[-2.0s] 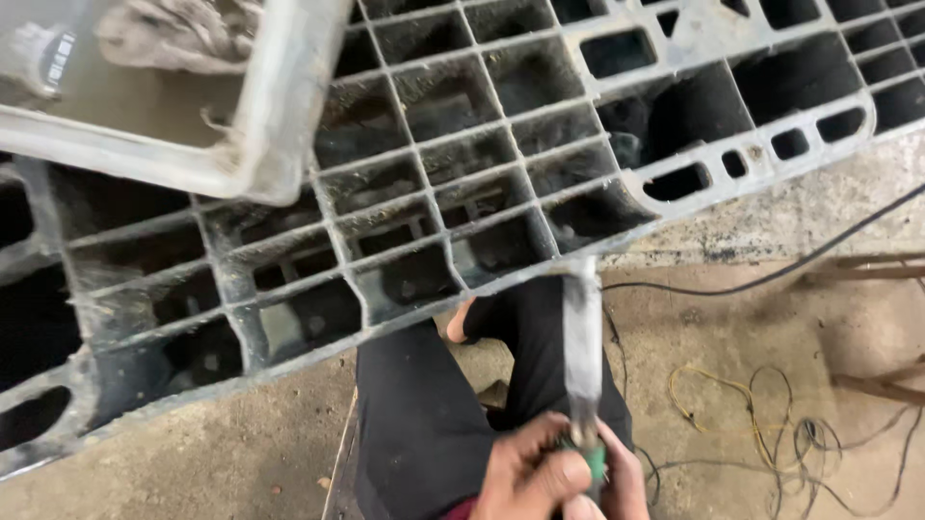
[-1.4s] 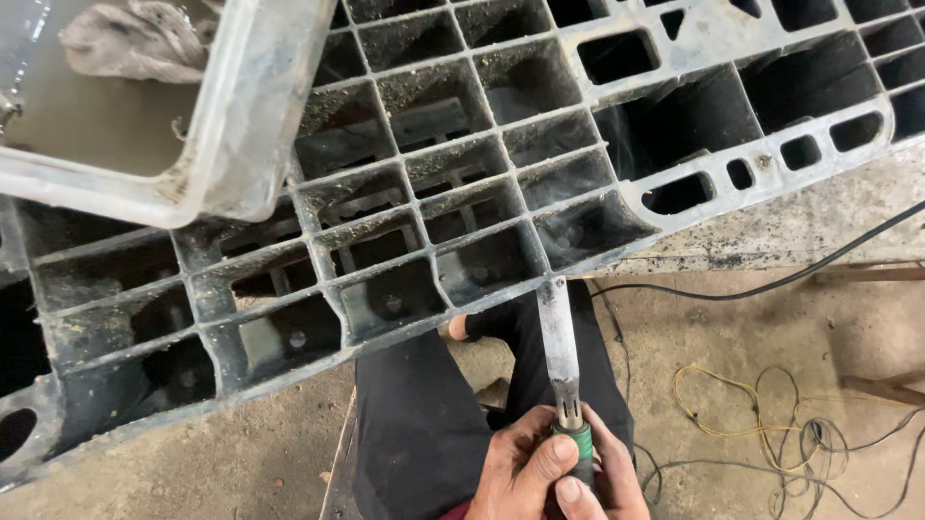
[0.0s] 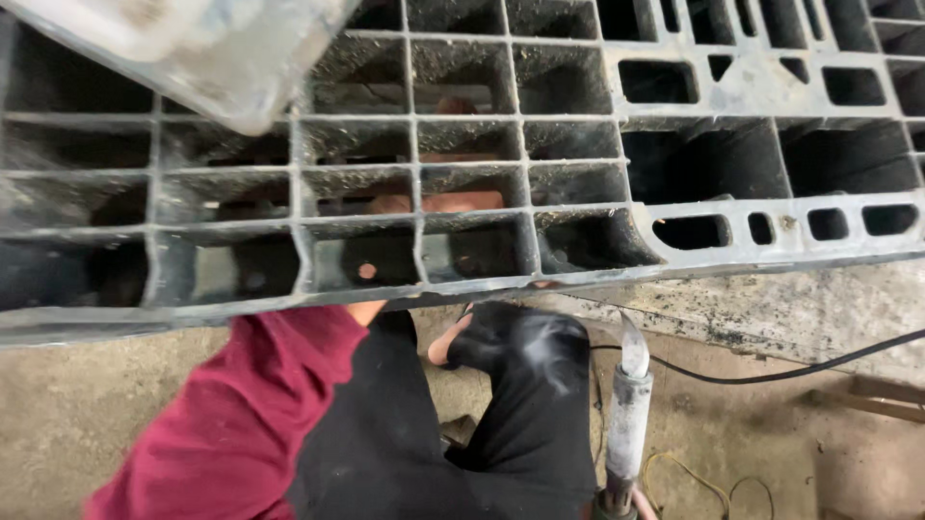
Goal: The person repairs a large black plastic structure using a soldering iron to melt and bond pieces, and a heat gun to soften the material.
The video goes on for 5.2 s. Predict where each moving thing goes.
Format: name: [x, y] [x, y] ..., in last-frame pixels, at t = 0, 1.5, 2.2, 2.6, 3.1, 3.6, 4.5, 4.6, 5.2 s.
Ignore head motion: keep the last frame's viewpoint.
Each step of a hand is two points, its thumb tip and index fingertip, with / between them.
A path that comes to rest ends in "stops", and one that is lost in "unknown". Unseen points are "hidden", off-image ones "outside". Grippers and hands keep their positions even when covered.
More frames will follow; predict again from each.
soldering iron with green handle: [623, 455] [595, 395] [428, 419] [417, 405] [412, 402] [457, 365] [421, 386] [415, 384] [483, 382]
left hand: [489, 239]/[489, 183] [561, 470]/[582, 454] [399, 510]/[443, 474] [404, 470]/[437, 466] [388, 461]/[433, 448] [416, 424]/[456, 408] [405, 428]/[448, 425] [411, 423]/[447, 440] [270, 367]/[301, 347]
right hand: [597, 499]/[612, 454] [612, 468]/[612, 408] [480, 463]/[483, 406] [480, 457]/[481, 403] [488, 457]/[480, 410] [562, 424]/[541, 364] [508, 434]/[491, 382] [497, 441]/[477, 383] [522, 453]/[520, 390]

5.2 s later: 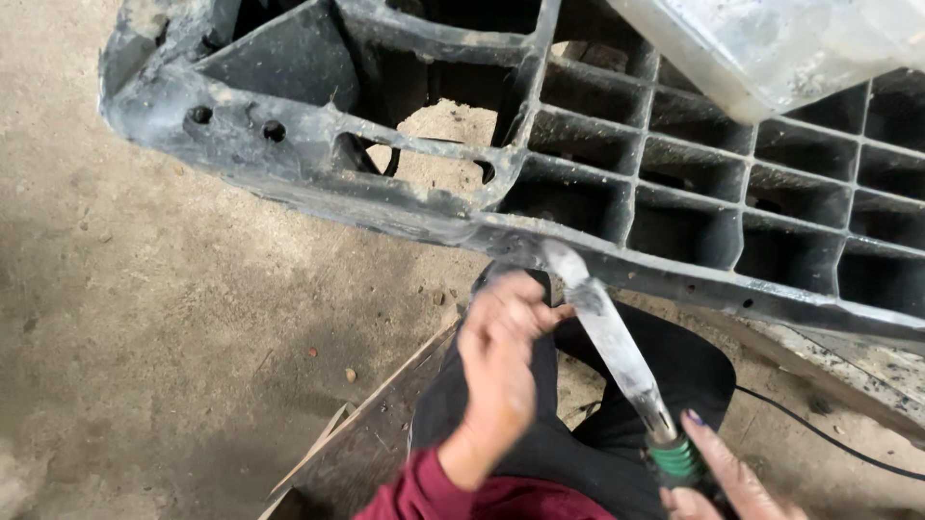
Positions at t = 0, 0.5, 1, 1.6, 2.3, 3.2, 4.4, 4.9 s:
soldering iron with green handle: [645, 397] [645, 408] [600, 429] [575, 430] [547, 397] [540, 400] [518, 390] [599, 420]
left hand: [520, 304]/[542, 295] [496, 273]/[511, 274] [497, 302]/[502, 326] [507, 269]/[533, 269] [429, 281]/[451, 315] outside/[605, 487] [525, 516]/[577, 488] [563, 379]/[518, 279]
right hand: [674, 484]/[691, 421] [646, 491]/[662, 438] outside/[586, 464] outside/[580, 468] [578, 502]/[538, 446] [615, 494]/[617, 485] [565, 465]/[571, 487] outside/[583, 465]

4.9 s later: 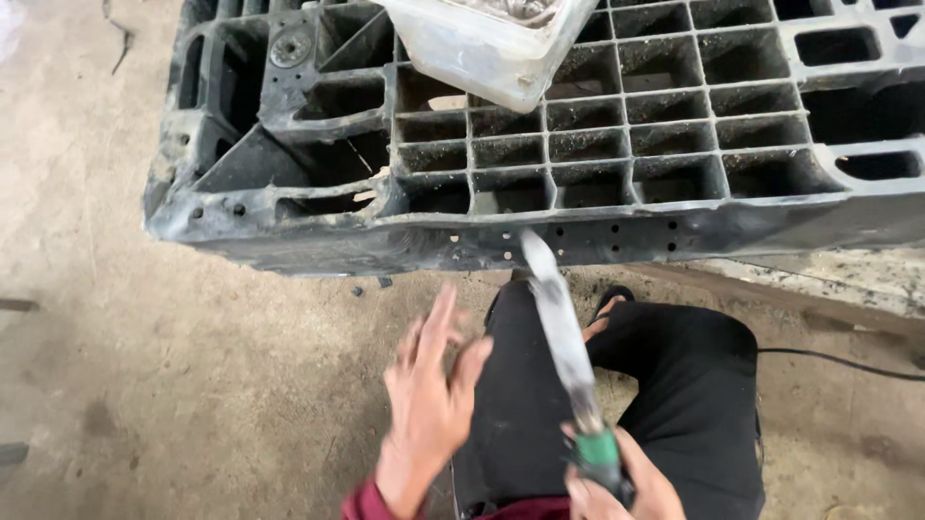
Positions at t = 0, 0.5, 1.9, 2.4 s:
soldering iron with green handle: [580, 390] [642, 434] [588, 388] [596, 396]
left hand: [484, 344]/[442, 286] [546, 378]/[513, 314] [419, 286]/[454, 268] [420, 287]/[450, 259]
right hand: [581, 478]/[579, 433] [621, 489]/[623, 455] [632, 456]/[633, 423] [634, 483]/[625, 425]

